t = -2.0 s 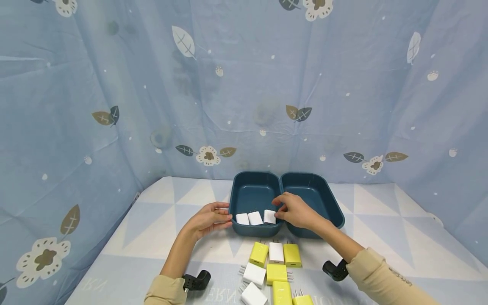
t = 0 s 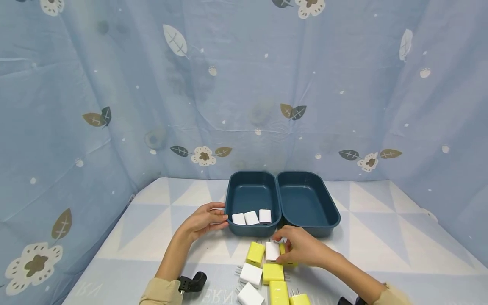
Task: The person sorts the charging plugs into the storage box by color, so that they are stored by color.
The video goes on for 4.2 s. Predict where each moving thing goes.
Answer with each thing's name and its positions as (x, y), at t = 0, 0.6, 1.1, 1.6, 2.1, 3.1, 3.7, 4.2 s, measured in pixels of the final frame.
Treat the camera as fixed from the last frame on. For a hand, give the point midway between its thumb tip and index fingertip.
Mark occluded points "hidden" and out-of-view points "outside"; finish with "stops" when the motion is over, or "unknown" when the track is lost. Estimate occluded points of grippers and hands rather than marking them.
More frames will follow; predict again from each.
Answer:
white charging plug: (272, 251) (273, 251) (273, 250) (273, 250) (273, 249) (280, 238) (277, 226) (266, 210)
right hand: (271, 254) (271, 253) (271, 253) (272, 253) (271, 252) (280, 241) (278, 228) (267, 210)

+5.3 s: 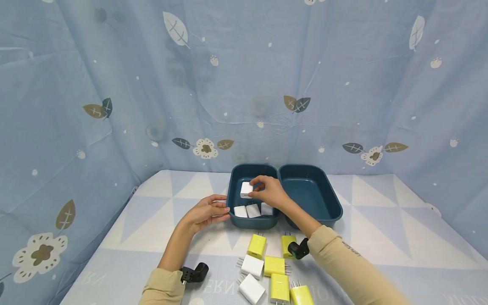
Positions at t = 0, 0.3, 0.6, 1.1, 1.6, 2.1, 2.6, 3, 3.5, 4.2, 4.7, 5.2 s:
white charging plug: (247, 190) (244, 190) (243, 191) (240, 198) stops
right hand: (247, 190) (243, 190) (243, 191) (240, 195) (242, 202) (250, 222) (251, 253) (249, 265) (250, 271) (246, 273) (246, 268) (247, 266)

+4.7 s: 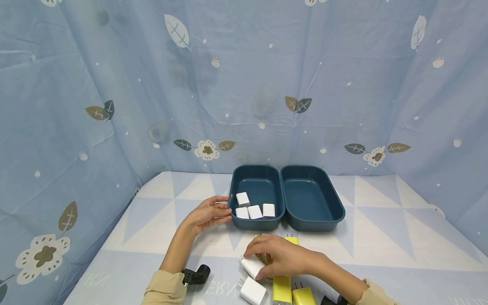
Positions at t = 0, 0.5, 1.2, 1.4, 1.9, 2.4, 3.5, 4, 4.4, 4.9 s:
white charging plug: (253, 267) (254, 264) (259, 243) (261, 232) (263, 214) (265, 206) (259, 192) (260, 199) stops
right hand: (247, 270) (248, 267) (254, 246) (257, 234) (258, 216) (259, 207) (254, 191) (254, 190) (255, 192) (253, 210)

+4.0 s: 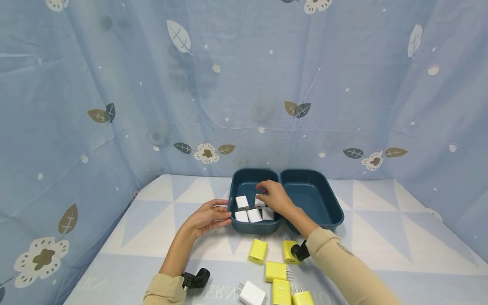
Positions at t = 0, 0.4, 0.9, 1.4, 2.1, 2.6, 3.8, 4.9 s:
white charging plug: (252, 294) (252, 294) (252, 294) (252, 294) (253, 295) (252, 297) (260, 278) (272, 204)
right hand: (254, 193) (254, 195) (253, 213) (248, 249) (249, 297) (248, 301) (255, 281) (270, 206)

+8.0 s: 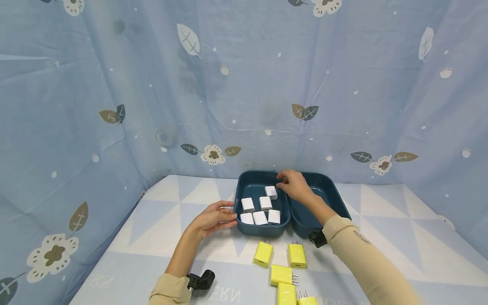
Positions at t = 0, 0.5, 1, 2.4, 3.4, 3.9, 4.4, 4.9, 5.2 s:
yellow charging plug: (297, 255) (297, 255) (297, 255) (297, 255) (300, 257) (311, 257) (325, 239) (324, 221) (320, 215)
right hand: (275, 182) (284, 188) (299, 210) (296, 258) (298, 260) (308, 257) (324, 241) (324, 222) (320, 215)

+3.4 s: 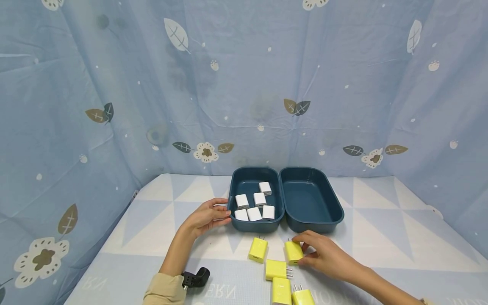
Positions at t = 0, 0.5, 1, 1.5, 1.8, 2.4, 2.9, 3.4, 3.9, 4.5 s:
yellow charging plug: (294, 252) (305, 251) (317, 234) (316, 216) (313, 209) (303, 209) (298, 210) stops
right hand: (291, 254) (302, 252) (317, 236) (317, 217) (313, 209) (303, 210) (298, 211) (300, 208) (307, 212) (307, 242)

